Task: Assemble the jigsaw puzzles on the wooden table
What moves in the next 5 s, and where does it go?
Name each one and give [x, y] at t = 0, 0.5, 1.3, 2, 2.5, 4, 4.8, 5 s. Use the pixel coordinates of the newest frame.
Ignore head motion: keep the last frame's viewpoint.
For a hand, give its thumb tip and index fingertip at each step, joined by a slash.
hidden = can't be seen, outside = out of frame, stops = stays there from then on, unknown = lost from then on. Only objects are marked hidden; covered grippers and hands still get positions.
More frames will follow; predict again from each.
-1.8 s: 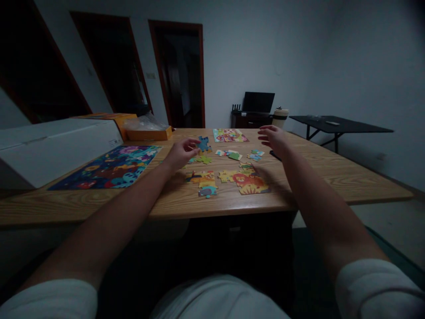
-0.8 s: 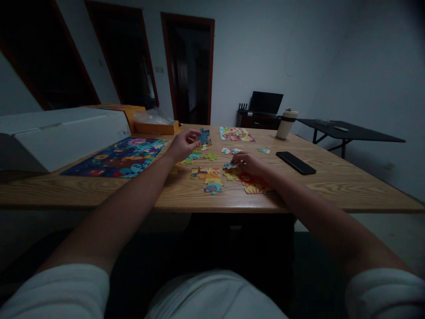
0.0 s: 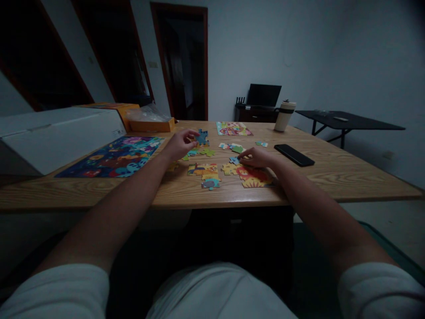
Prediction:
dark blue puzzle piece: [202, 137] [202, 138] [204, 140] [231, 156] [233, 162] [226, 160] stops
pale blue and white puzzle piece: [234, 145] [234, 145] [234, 145] [234, 145] [234, 145] [233, 145] [224, 154] [224, 154]
left hand: [199, 144]/[200, 137] [199, 145]/[200, 138] [200, 146]/[202, 140] [225, 161]/[227, 155] [227, 164]/[230, 163] [229, 170]/[233, 167] [217, 157]/[220, 151] [221, 162]/[225, 158]
right hand: [241, 161]/[239, 160] [239, 165]/[235, 154] [243, 161]/[238, 158] [243, 165]/[239, 161] [237, 159]/[235, 156] [232, 154]/[232, 143] [225, 159]/[221, 151] [226, 157]/[223, 154]

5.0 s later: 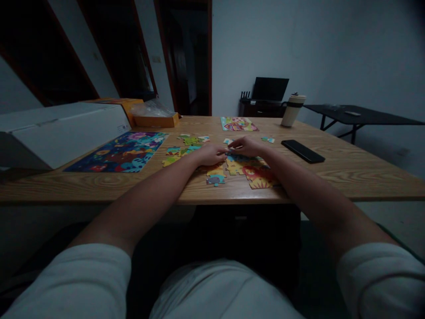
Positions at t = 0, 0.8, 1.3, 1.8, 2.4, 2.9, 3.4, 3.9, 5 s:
green and white puzzle piece: hidden [252, 148] [256, 147] [260, 142] hidden hidden [265, 143] stops
white and pink puzzle piece: [227, 141] [227, 141] [227, 141] [227, 141] [227, 141] [229, 141] [215, 150] [218, 145] [225, 139]
left hand: [226, 157]/[230, 153] [224, 159]/[223, 158] [212, 145]/[212, 140] [211, 148]/[212, 144] [213, 146]/[211, 145] [209, 151]/[207, 144] [214, 143]/[216, 142] [214, 149]/[214, 142] [225, 144]/[224, 131]
right hand: [231, 152]/[227, 149] [249, 155]/[249, 150] [257, 151]/[255, 145] [256, 145]/[256, 141] [237, 145]/[235, 140] [231, 146]/[231, 139] [223, 152]/[219, 144] [233, 144]/[230, 137] [228, 142]/[227, 141]

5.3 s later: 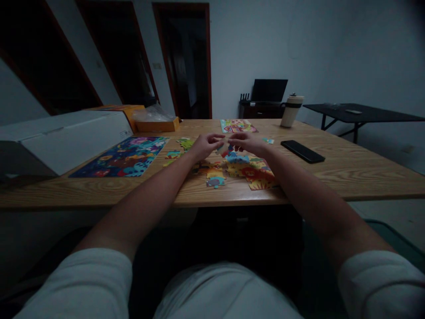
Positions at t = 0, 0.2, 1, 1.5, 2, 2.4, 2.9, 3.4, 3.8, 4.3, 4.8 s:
white and pink puzzle piece: [223, 146] [223, 148] [223, 155] [221, 158] [221, 158] [222, 160] [221, 160] [222, 158] [221, 157] [213, 150] [217, 151]
left hand: [225, 144]/[225, 139] [227, 144]/[229, 140] [218, 152]/[217, 149] [219, 156]/[219, 152] [217, 160]/[217, 153] [218, 160]/[220, 154] [220, 154]/[226, 149] [225, 166]/[226, 161] [227, 164]/[226, 160] [214, 145]/[215, 144] [217, 144]/[220, 141]
right hand: [227, 142]/[229, 146] [225, 147]/[224, 146] [230, 159]/[228, 154] [238, 165]/[234, 158] stops

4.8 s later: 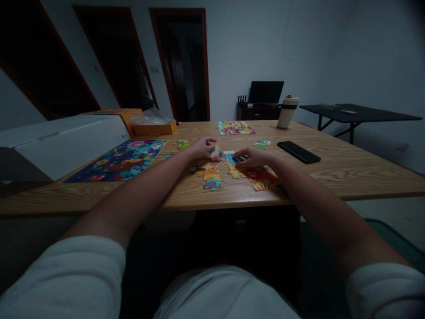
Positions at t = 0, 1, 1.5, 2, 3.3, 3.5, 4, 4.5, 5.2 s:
teal and green puzzle piece: hidden hidden hidden hidden hidden [190, 154] [190, 154] [190, 153] [204, 149]
left hand: [214, 147]/[217, 143] [223, 159]/[221, 156] [225, 161]/[222, 158] [208, 169]/[210, 159] unknown
right hand: [236, 167]/[233, 159] [237, 167]/[232, 159] [236, 166]/[232, 160] [235, 167]/[232, 159] [234, 170]/[233, 159] [235, 170]/[235, 160] [263, 143]/[264, 140] [264, 145]/[263, 143] [222, 150]/[219, 152]

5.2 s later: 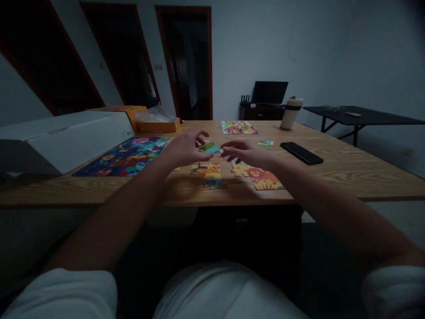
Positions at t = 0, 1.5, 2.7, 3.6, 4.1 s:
teal and green puzzle piece: [209, 148] [207, 188] stops
left hand: [211, 157]/[207, 140] [201, 198]/[208, 194] [204, 197]/[209, 190] stops
right hand: [226, 150]/[223, 152] [213, 175]/[210, 178] [216, 181]/[213, 179] [212, 180]/[208, 177] [211, 179]/[208, 177]

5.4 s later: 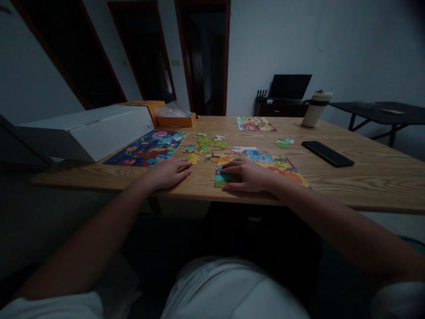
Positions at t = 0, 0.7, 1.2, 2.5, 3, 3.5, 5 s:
teal and green puzzle piece: [221, 181] [220, 171] stops
teal, green and red puzzle piece: [190, 148] [187, 148] [186, 144] [207, 170] [209, 171] [209, 171] hidden
yellow puzzle piece: [191, 159] [191, 159] [191, 159] [191, 159] [191, 159] hidden [236, 169]
left hand: [191, 171]/[193, 166] [187, 152]/[185, 144] [189, 150]/[190, 138] [214, 176]/[215, 172] [186, 165]/[188, 152] unknown
right hand: [226, 190]/[219, 174] [224, 178]/[218, 169] [224, 178]/[218, 168] [224, 178]/[218, 168] [250, 142]/[247, 135] [246, 148]/[243, 141] [240, 167]/[234, 163]

